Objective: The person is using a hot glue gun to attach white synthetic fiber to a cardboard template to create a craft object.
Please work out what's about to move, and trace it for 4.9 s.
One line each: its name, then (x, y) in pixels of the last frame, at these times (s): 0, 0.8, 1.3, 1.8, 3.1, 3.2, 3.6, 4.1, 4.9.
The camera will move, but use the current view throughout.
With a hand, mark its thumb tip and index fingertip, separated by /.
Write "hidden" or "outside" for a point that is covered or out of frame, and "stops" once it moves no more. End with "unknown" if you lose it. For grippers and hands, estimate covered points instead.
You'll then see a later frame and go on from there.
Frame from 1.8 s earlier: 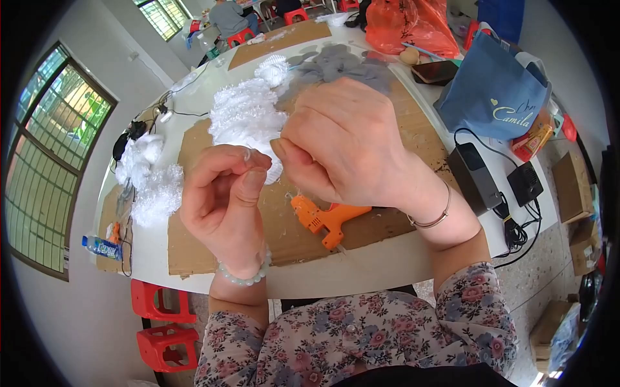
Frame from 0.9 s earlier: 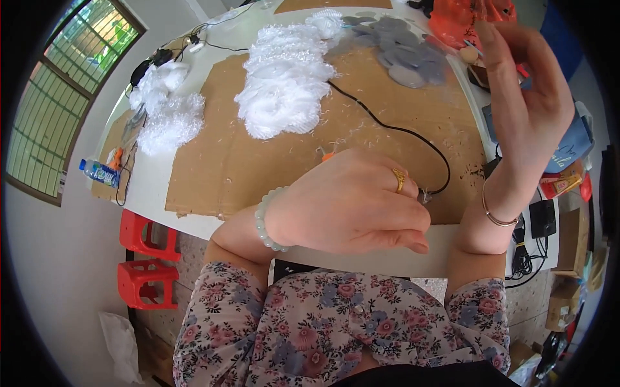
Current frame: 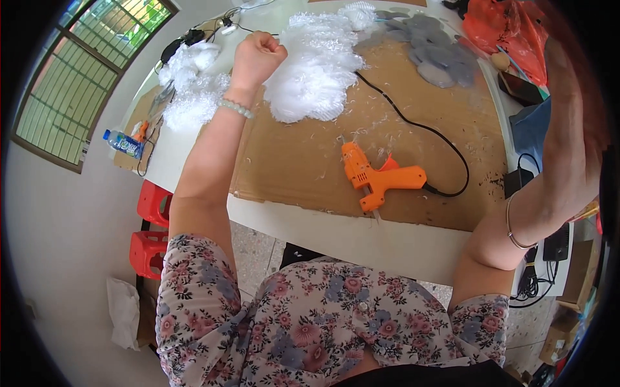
orange hot glue gun: (373, 178) (373, 178) (373, 178) (373, 178) (376, 177) (376, 177) (433, 186) (433, 180) (433, 180)
white furry three-lobed fabric piece: hidden hidden (310, 49) (364, 86) (270, 124) (276, 107) (333, 170) (319, 165) (326, 162)
left hand: (282, 50)/(277, 49) (298, 53)/(295, 46) (294, 24)/(299, 23) (353, 45)/(363, 44) (260, 104)/(266, 98) (263, 90)/(268, 81) (304, 184)/(320, 180) (303, 190)/(305, 171) (312, 198)/(312, 184)
right hand: (537, 44)/(527, 9) (537, 68)/(519, 21) (480, 47)/(454, 0) (371, 79)/(364, 64) (410, 187)/(386, 150) (411, 185)/(385, 155) (470, 198)/(443, 168) (375, 172)/(354, 167) (343, 117)/(330, 118)

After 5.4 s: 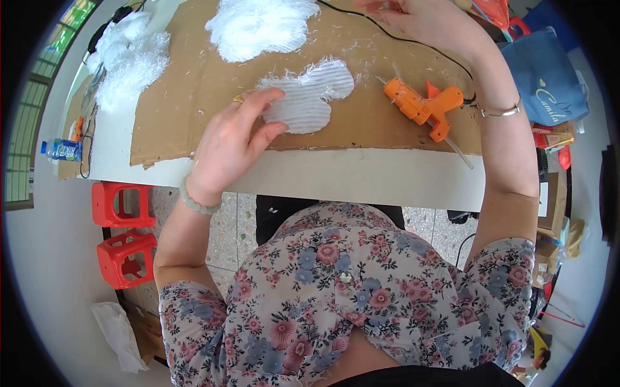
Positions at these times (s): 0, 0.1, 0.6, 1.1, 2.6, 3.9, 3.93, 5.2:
translucent gray mesh piece: hidden hidden hidden hidden hidden (336, 44) (328, 49) (284, 88)
left hand: (283, 131)/(279, 103) (270, 116)/(263, 97) (319, 78)/(315, 74) (258, 33)/(252, 26) (225, 35)/(233, 37) (294, 54)/(289, 26) (298, 57)/(294, 30) (276, 73)/(274, 42)
right hand: (382, 13)/(367, 4) (399, 30)/(391, 22) (397, 53)/(396, 54) (539, 187)/(529, 165) (439, 29)/(444, 28) (375, 22)/(362, 26) (365, 32)/(353, 37) (364, 56)/(350, 50)

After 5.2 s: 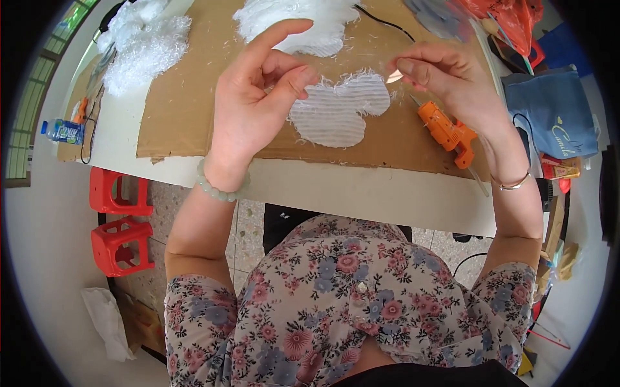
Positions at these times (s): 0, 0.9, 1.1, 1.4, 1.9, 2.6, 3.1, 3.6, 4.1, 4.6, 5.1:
orange hot glue gun: (449, 132) (449, 132) (449, 132) (449, 132) (449, 132) (449, 132) (449, 132) (445, 130) (442, 129) (461, 97) (435, 84)
translucent gray mesh piece: (319, 85) (313, 107) (315, 109) (322, 111) (324, 110) hidden hidden hidden hidden hidden hidden
left hand: (311, 68)/(314, 34) (311, 94)/(313, 75) (314, 96)/(315, 78) (315, 100)/(315, 83) (316, 103)/(314, 84) (312, 119)/(311, 103) (338, 159)/(333, 138) (330, 157)/(329, 135) (326, 152)/(325, 135) (330, 153)/(328, 134) (333, 155)/(331, 136)
right hand: (405, 64)/(389, 56) (384, 151)/(368, 118) (383, 151)/(366, 118) (383, 153)/(365, 119) (373, 123)/(364, 98) (369, 114)/(361, 99) (362, 79)/(346, 68) (488, 142)/(458, 109) (476, 132)/(447, 109) (474, 131)/(449, 100) (446, 97)/(429, 88)

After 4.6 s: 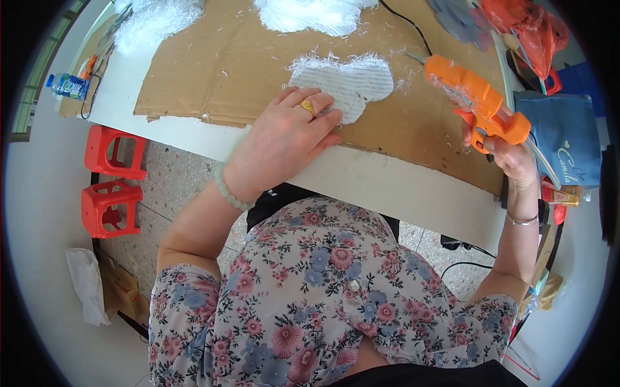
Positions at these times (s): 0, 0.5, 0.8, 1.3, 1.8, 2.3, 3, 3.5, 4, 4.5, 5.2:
orange hot glue gun: (480, 101) (455, 81) (447, 80) (443, 79) (434, 76) (417, 71) (406, 66) (392, 63) (376, 59) (374, 55) (367, 61)
left hand: (333, 137)/(334, 117) (335, 140)/(337, 119) (336, 140)/(339, 119) (337, 141)/(340, 119) (338, 140)/(344, 118) (343, 142)/(345, 121) (345, 141)/(344, 124) unknown
right hand: (485, 140)/(464, 106) (462, 100)/(446, 89) (453, 102)/(444, 97) (449, 101)/(444, 98) (441, 101)/(438, 95) (430, 96)/(429, 91) (423, 93)/(422, 86) (410, 86)/(415, 76) (396, 83)/(398, 70) (397, 79)/(394, 67) (391, 87)/(392, 73)

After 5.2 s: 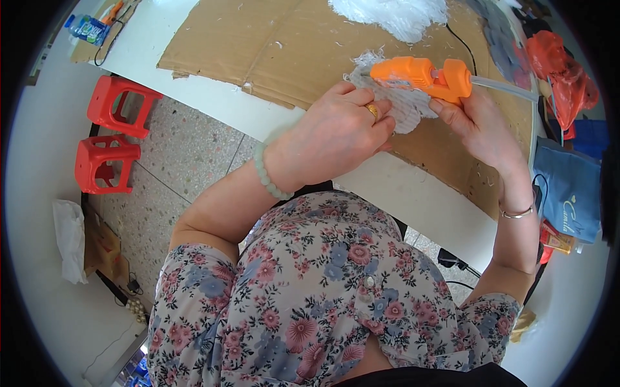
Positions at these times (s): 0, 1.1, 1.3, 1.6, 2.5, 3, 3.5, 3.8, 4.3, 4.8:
orange hot glue gun: (428, 77) (492, 77) (478, 86) (469, 91) (463, 91) (450, 86) (449, 86) (455, 89) (470, 87) (472, 91)
left hand: (381, 143)/(381, 126) (374, 142)/(378, 124) (372, 141)/(378, 123) (374, 109)/(374, 89) (358, 64)/(365, 63) (371, 76)/(378, 64) (372, 101)/(379, 86) (381, 83)/(388, 73) (376, 54)/(386, 53) (384, 79)/(397, 80)
right hand: (434, 104)/(435, 90) (490, 92)/(469, 86) (468, 94)/(453, 80) (454, 93)/(447, 80) (444, 91)/(439, 82) (434, 89)/(425, 81) (431, 90)/(422, 83) (437, 91)/(430, 83) (455, 91)/(448, 79) (457, 91)/(451, 80)

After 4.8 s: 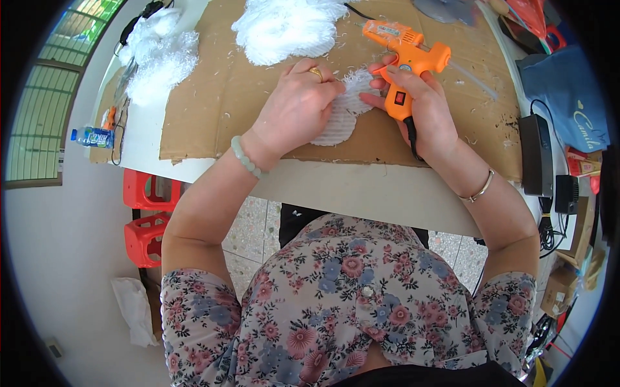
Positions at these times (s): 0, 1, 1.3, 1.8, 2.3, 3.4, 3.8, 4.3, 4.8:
orange hot glue gun: (408, 58) (406, 59) (406, 59) (406, 58) (405, 57) (385, 59) (363, 93) (359, 98) (367, 103)
left hand: (326, 97)/(339, 91) (332, 80)/(352, 71) (338, 74)/(353, 70) (310, 67)/(327, 59) (298, 63)/(322, 50) (267, 113)/(274, 102) (279, 113)/(284, 103) stops
right hand: (392, 68)/(384, 61) (392, 67)/(384, 61) (393, 68)/(385, 61) (394, 68)/(384, 62) (396, 69)/(384, 64) (383, 92)/(367, 79) (364, 123)/(360, 119) (363, 129)/(367, 128) (372, 134)/(380, 134)

